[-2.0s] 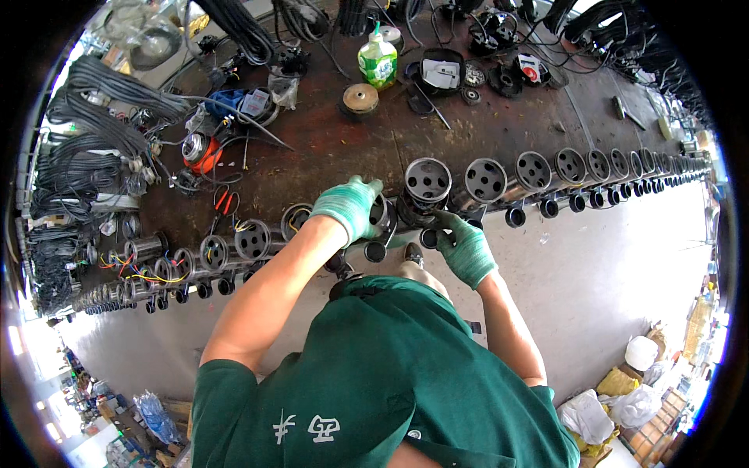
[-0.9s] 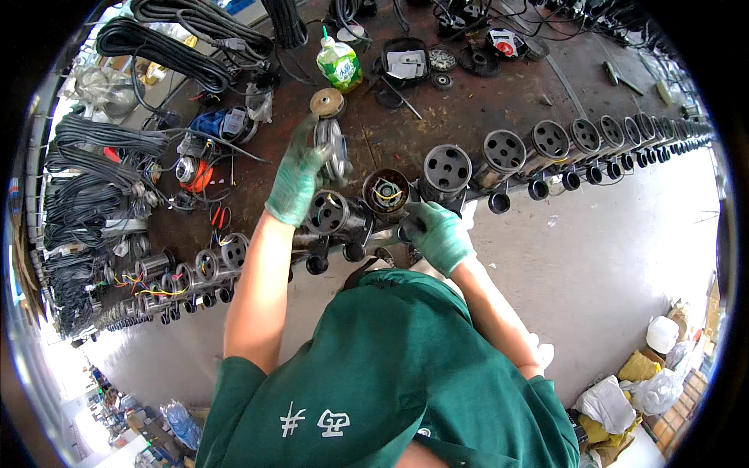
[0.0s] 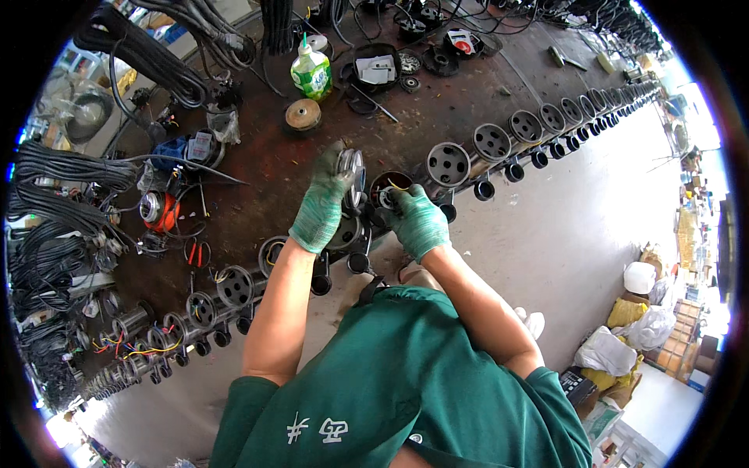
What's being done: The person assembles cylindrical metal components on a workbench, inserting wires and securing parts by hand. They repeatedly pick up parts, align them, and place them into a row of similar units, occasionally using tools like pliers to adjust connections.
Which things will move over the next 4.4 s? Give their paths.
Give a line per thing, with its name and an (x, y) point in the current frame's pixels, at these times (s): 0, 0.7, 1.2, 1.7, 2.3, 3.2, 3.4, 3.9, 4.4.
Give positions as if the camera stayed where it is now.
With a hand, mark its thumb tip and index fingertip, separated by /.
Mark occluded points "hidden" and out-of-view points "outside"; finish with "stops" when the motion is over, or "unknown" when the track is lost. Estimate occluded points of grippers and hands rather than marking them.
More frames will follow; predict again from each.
round metal end cap with holes: (351, 179) (358, 175) (368, 176) (399, 183) (400, 183) (417, 181) (415, 180) (422, 181) (431, 183)
left hand: (347, 172)/(343, 145) (332, 160)/(348, 157) (347, 163)/(347, 151) (380, 187)/(369, 150) (379, 195)/(363, 150) (396, 203)/(365, 147) (393, 205)/(365, 151) (391, 205)/(364, 153) (404, 219)/(373, 154)
right hand: (385, 211)/(395, 198) (369, 213)/(368, 206) (376, 218)/(367, 206) (377, 217)/(369, 205) (377, 213)/(373, 204) (404, 191)/(404, 179) (411, 196)/(410, 184) (403, 201)/(394, 184) (404, 194)/(401, 179)

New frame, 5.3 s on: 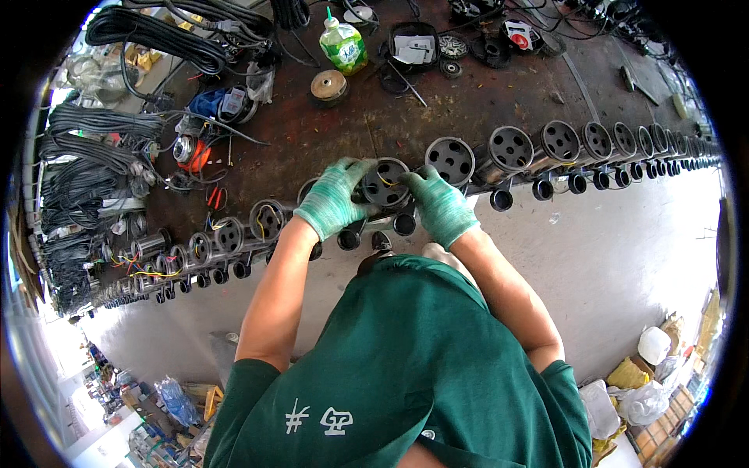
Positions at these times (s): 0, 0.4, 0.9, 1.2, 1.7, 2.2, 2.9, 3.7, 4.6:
round metal end cap with holes: (449, 160) (449, 160) (449, 160) (449, 160) (450, 166) (401, 144) (405, 144) (400, 180) (409, 196)
left hand: (372, 214)/(372, 161) (384, 205)/(394, 151) (388, 211)/(399, 164) (383, 212)/(399, 162) (445, 197)/(457, 130) (400, 141)/(361, 110) (390, 139)/(393, 114) (372, 177)/(370, 159) (382, 198)/(382, 181)
right hand: (420, 197)/(403, 180) (415, 208)/(399, 170) (461, 216)/(454, 190) (473, 219)/(466, 194) (482, 219)/(473, 194) (461, 190)/(459, 178) (459, 165)/(459, 146) (452, 155)/(430, 164) (430, 168)/(417, 166)

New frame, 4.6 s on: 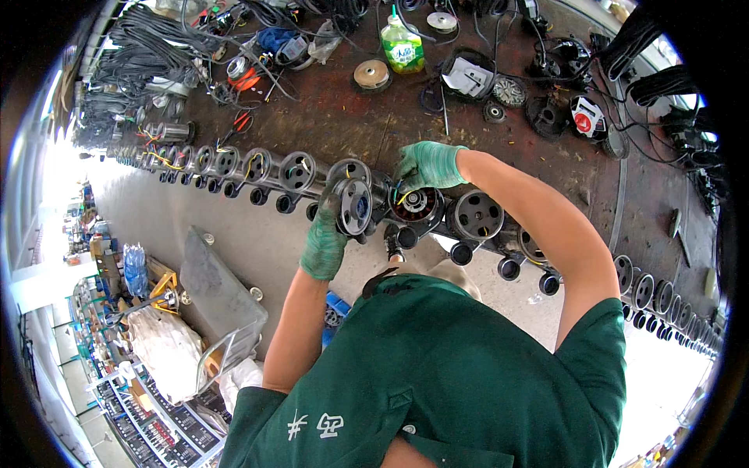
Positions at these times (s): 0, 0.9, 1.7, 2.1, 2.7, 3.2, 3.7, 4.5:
round metal end cap with holes: (353, 206) (383, 202) (393, 195) (397, 193) (394, 197) (391, 195) (386, 201) (398, 194)
left hand: (328, 196)/(352, 181) (380, 197)/(362, 172) (412, 207)/(378, 179) (425, 207)/(385, 179) (439, 211)/(388, 173) (434, 215)/(389, 171) (404, 220)/(391, 185) (410, 209)/(415, 198)
right hand: (407, 190)/(399, 183) (405, 191)/(395, 186) (407, 191)/(399, 182) (421, 184)/(410, 180) (436, 170)/(427, 159) (432, 180)/(434, 162) (423, 220)/(420, 182) (434, 222)/(431, 170)

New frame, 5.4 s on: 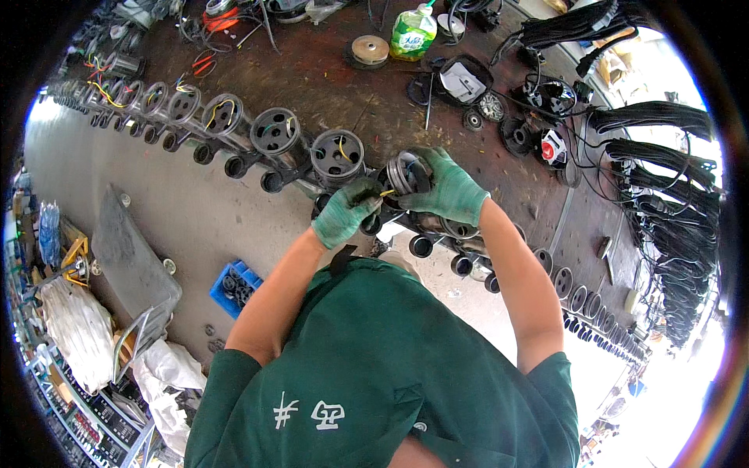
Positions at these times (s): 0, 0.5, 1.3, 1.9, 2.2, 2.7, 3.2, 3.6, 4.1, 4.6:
round metal end cap with holes: (407, 175) (401, 182) (390, 181) (391, 175) stops
round metal end cap with holes: (460, 225) (460, 225) (460, 225) (457, 216) (468, 176) (438, 201) (484, 236) (495, 249) (494, 241) (480, 216)
left hand: (378, 201)/(382, 193) (382, 203)/(382, 180) (384, 204)/(378, 160) (442, 236)/(475, 202) (469, 205)/(471, 146) (441, 230)/(441, 159) (453, 251)/(504, 205) (435, 229)/(446, 209) (444, 221)/(449, 210) (440, 208)/(445, 200)
right hand: (401, 206)/(411, 151) (396, 212)/(411, 154) (402, 209)/(403, 156) (498, 239)/(501, 217) (503, 241)/(503, 226) (452, 245)/(475, 212) (477, 270)/(483, 254) (482, 270)/(483, 267) (490, 265)/(487, 258) (475, 241)/(475, 234)

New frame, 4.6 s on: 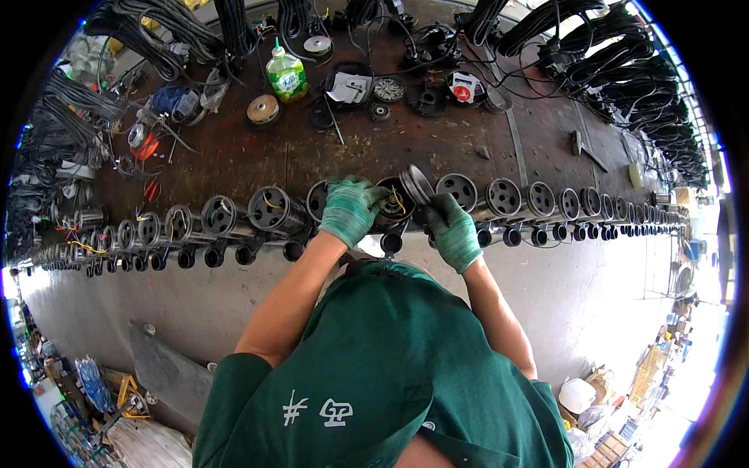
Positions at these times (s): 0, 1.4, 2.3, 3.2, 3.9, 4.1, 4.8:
round metal end cap with holes: (417, 187) (398, 194) (397, 195) (395, 194) (400, 198) (403, 202) (406, 202)
left hand: (380, 202)/(382, 193) (367, 207)/(365, 172) (392, 224)/(402, 162) (391, 224)/(403, 162) (392, 223)/(407, 176) (389, 221)/(409, 185) (390, 225)/(412, 188)
right hand: (426, 212)/(424, 205) (408, 224)/(406, 211) (402, 211)/(405, 202) (407, 214)/(405, 208) (432, 215)/(434, 200) (444, 224)/(444, 210) (456, 247)/(457, 234)

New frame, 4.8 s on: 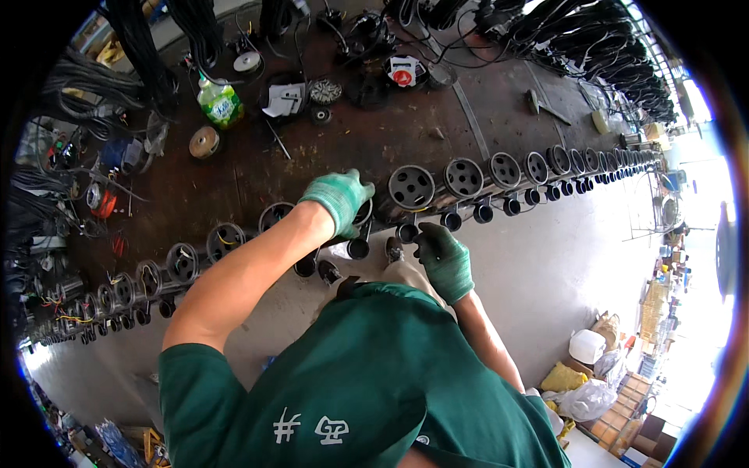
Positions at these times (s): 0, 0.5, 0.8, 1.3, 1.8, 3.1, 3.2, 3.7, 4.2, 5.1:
round metal end cap with holes: (411, 187) (410, 192) (378, 165) (368, 181) (361, 169) (391, 187) (399, 190) (408, 189) (398, 193) (398, 185)
left hand: (350, 233)/(365, 190) (403, 216)/(425, 170) (393, 196)/(362, 126) (363, 180)/(345, 149) (363, 162)/(352, 138) (377, 215)/(407, 158) (378, 215)/(415, 164) (383, 207)/(426, 165) (382, 204)/(398, 173) (442, 212)/(459, 151)
right hand: (422, 241)/(420, 228) (439, 228)/(436, 216) (423, 223)/(421, 205) (397, 207)/(396, 201) (380, 199)/(372, 195) (404, 201)/(398, 184) (412, 203)/(406, 184) (412, 213)/(408, 202) (421, 221)/(415, 210) (471, 217)/(466, 207)

